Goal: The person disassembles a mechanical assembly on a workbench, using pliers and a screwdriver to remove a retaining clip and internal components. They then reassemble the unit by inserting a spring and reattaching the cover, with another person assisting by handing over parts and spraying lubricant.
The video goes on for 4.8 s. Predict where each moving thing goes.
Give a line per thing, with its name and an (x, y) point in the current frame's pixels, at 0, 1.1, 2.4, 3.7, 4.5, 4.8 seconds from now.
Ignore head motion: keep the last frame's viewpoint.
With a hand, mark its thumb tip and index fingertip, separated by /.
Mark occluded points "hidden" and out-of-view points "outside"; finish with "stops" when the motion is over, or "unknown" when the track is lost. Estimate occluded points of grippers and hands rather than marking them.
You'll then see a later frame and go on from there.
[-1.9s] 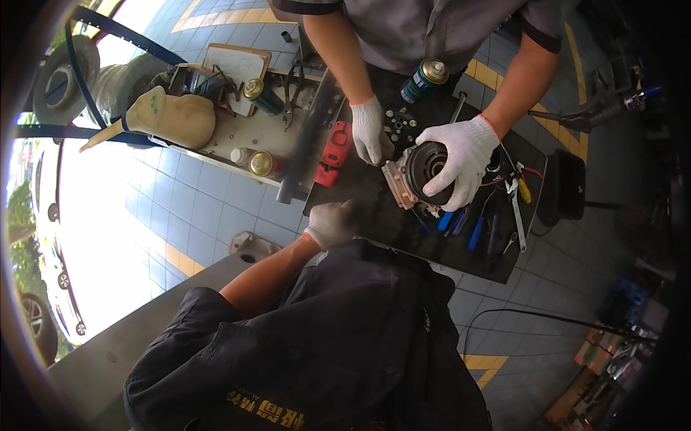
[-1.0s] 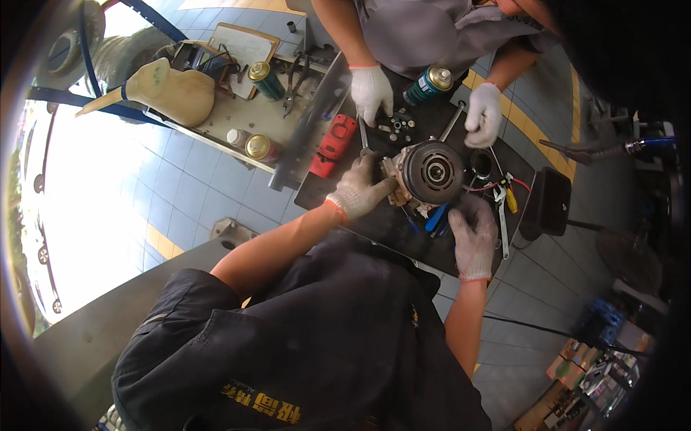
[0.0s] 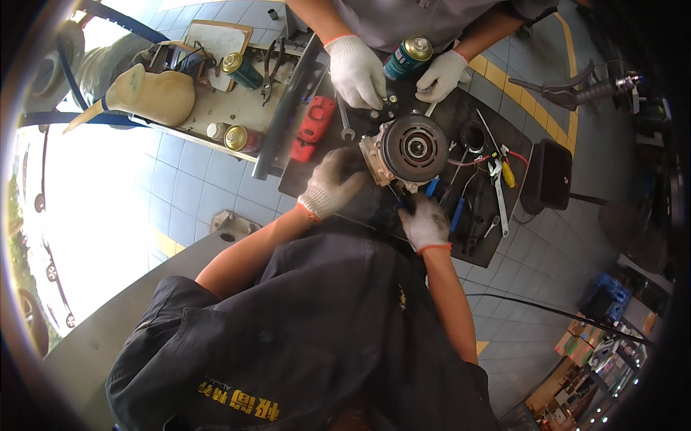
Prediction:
small screwdriver with translucent blue handle: (398, 199) (450, 173) (454, 159) (423, 172) stops
bent pry tool with bright blue handle: (460, 205) (460, 205) (460, 205) hidden (479, 221) (547, 212)
left hand: (361, 176)/(354, 151) (342, 193)/(340, 170) (341, 190)/(338, 173) (440, 178)/(440, 202) (436, 177)/(441, 193) (435, 174)/(441, 194)
right hand: (403, 210)/(414, 200) (457, 182)/(459, 171) (473, 162)/(467, 159) (432, 176)/(447, 178) (478, 210)/(468, 203) (553, 203)/(533, 181)

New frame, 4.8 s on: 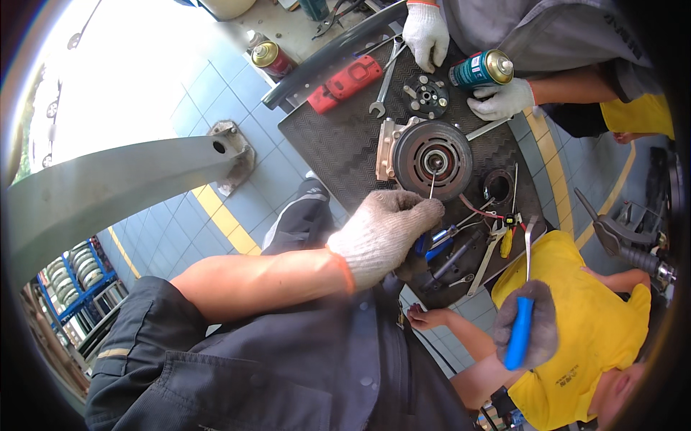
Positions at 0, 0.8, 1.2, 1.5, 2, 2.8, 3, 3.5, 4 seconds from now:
small screwdriver with translucent blue handle: (432, 189) (435, 191) (435, 190) (434, 189) (429, 183) (423, 177) (423, 174) (420, 167) (417, 170)
bent pry tool with bright blue handle: (524, 309) (518, 230) (506, 215) (501, 208) (505, 210) (507, 204) (508, 204) (521, 198) (495, 232)
left hand: (441, 202)/(435, 224) (447, 206)/(442, 229) (447, 209)/(441, 228) (445, 203)/(440, 226) (439, 196)/(430, 218) (424, 194)/(397, 202) (428, 183)/(397, 192) (407, 181)/(389, 187) (408, 183)/(389, 187)
right hand: (535, 305)/(529, 270) (499, 228)/(517, 221) (490, 214)/(504, 202) (486, 208)/(494, 191) (483, 213)/(494, 192) (489, 201)/(495, 185) (486, 201)/(495, 182) (503, 180)/(511, 172) (466, 211)/(481, 205)

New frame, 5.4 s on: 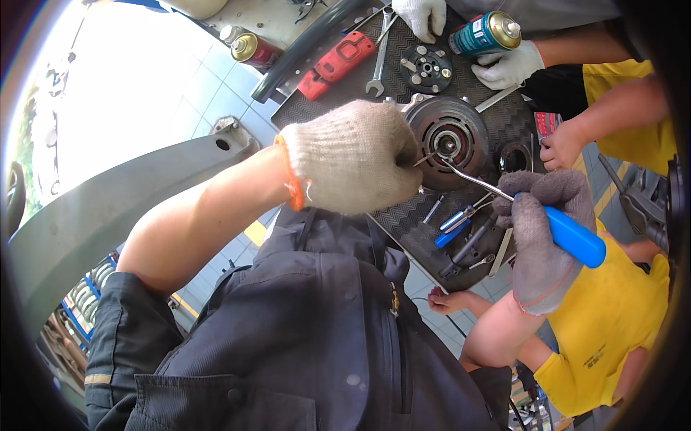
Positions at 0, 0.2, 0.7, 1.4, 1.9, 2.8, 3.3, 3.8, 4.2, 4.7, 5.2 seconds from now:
metal AC compressor with black pulley: (446, 142) (446, 142) (446, 142) (446, 142) (446, 142) (446, 142) (446, 142) (456, 160) (457, 157) (445, 187) (436, 176)
small screwdriver with translucent blue handle: (422, 161) (422, 155) (427, 152) (421, 148) (422, 143) (434, 130) hidden hidden hidden hidden (354, 147)
bent pry tool with bright blue handle: (540, 213) (537, 206) (529, 218) (529, 226) (489, 256) (538, 210) (495, 227) (506, 192) stops
left hand: (411, 176)/(389, 180) (406, 169)/(390, 173) (411, 167)/(392, 175) (406, 167)/(394, 166) (401, 158)/(395, 154) (391, 127)/(397, 124) (337, 162)/(338, 158) (439, 183)/(481, 112) (432, 166)/(481, 96) (412, 131)/(440, 83) (461, 149)/(485, 157)
right hand: (514, 199)/(531, 190) (523, 193)/(535, 180) (500, 201)/(515, 189) (505, 212)/(524, 206) (459, 221)/(485, 222) (523, 209)/(547, 200) (496, 210)/(502, 210) (447, 185)/(415, 175) (425, 188)/(381, 147) (449, 205)/(472, 178) (425, 279)/(564, 211)

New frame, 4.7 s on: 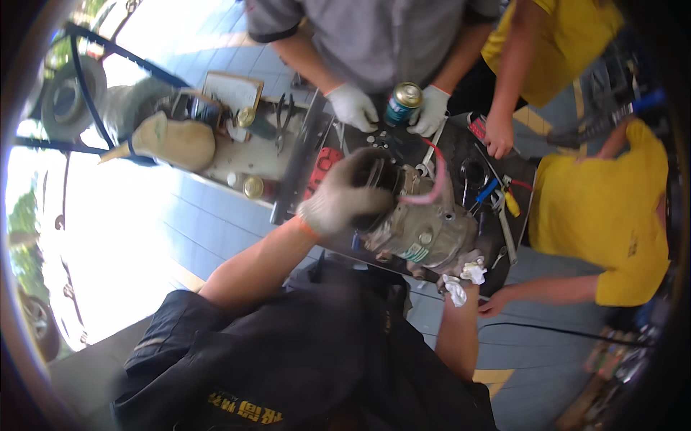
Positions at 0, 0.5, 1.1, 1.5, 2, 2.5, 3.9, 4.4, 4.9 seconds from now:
metal AC compressor with black pulley: (416, 215) (407, 213) (433, 223) (449, 242) (402, 237) (452, 228) (380, 201) (385, 195) (404, 188)
left hand: (384, 197)/(388, 159) (430, 189)/(447, 184) (426, 180)/(452, 187) (415, 179)/(452, 176) (425, 210)/(446, 204) (427, 188)/(441, 199) (384, 228)/(351, 172) (390, 218)/(352, 163) (423, 208)/(377, 162)
right hand: (441, 231)/(451, 204) (441, 277)/(498, 178) (508, 247)/(544, 203) (538, 251)/(557, 220) (431, 284)/(498, 191) (536, 232)/(548, 198) (447, 194)/(412, 185) (421, 195)/(402, 191) (438, 199)/(438, 188)

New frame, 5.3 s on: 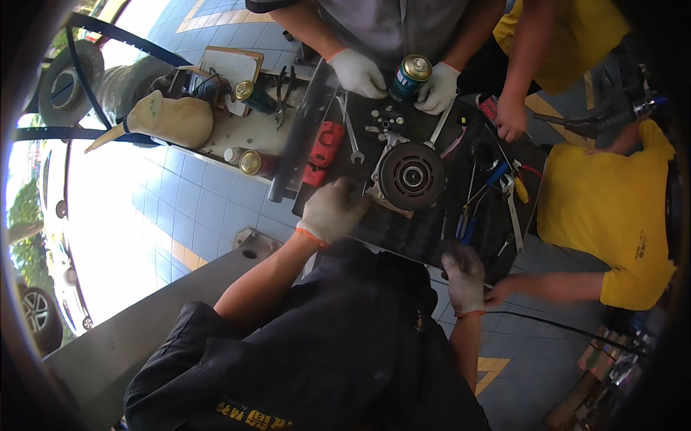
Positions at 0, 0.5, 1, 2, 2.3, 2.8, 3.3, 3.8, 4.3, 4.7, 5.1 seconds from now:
small screwdriver with translucent blue handle: (365, 189) (363, 195) (359, 203) hidden hidden hidden hidden hidden (398, 173) stops
bent pry tool with bright blue handle: (490, 181) (490, 181) (490, 181) (502, 172) (502, 170) (487, 185) (487, 183) (489, 184) (501, 182) (526, 200) (481, 179)
left hand: (373, 203)/(351, 182) (365, 204)/(351, 194) (336, 210)/(343, 200) (396, 186)/(388, 181) (401, 176)/(389, 172) (404, 168)/(392, 167) (396, 165)/(385, 169) (383, 177)/(380, 169) (383, 176)/(380, 172) (382, 179)/(381, 175) (385, 168)/(376, 175)
right hand: (444, 255)/(450, 244) (453, 235)/(469, 235) (433, 230)/(446, 228) (491, 172)/(502, 180) (495, 168)/(507, 175) (495, 164)/(507, 177) (501, 158)/(497, 172) (503, 157)/(504, 171) (520, 163)/(516, 173) (572, 192)/(560, 176) (570, 195)/(529, 182)

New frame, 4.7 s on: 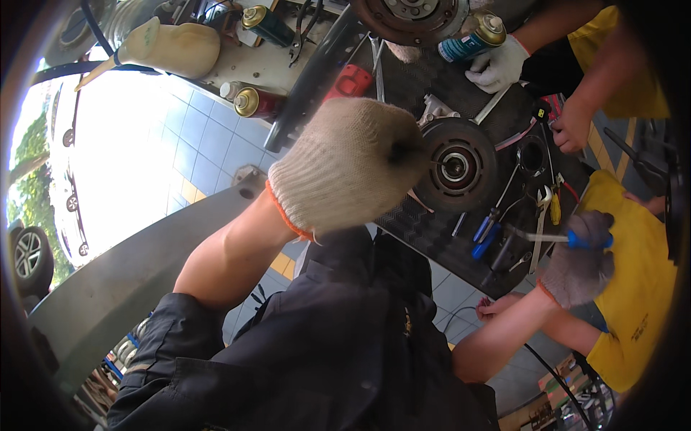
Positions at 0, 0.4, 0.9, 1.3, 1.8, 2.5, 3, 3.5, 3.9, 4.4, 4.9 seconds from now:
small screwdriver with translucent blue handle: (435, 163) (438, 164) (437, 166) (437, 166) (438, 171) (370, 169) (361, 162) (361, 162) (361, 162) (361, 162) hidden
bent pry tool with bright blue handle: (569, 239) (559, 229) (549, 198) (554, 191) (556, 198) (528, 191) (541, 202) hidden hidden hidden hidden
left hand: (411, 163)/(410, 154) (419, 149)/(404, 154) (416, 160)/(413, 153) (415, 161)/(410, 151) (412, 165)/(408, 153) (352, 180)/(356, 163) (305, 164)/(308, 151) (238, 84)/(241, 80) (270, 84)/(275, 79) (211, 76)/(212, 61) (350, 135)/(372, 154)
right hand: (614, 251)/(610, 227) (634, 298)/(604, 256) (650, 241)/(611, 200) (657, 211)/(618, 175) (647, 211)/(613, 181) (554, 183)/(545, 177) (555, 235)/(566, 245) (486, 289)/(506, 291) (459, 307)/(485, 309) (458, 293)/(482, 295) (516, 212)/(528, 192)

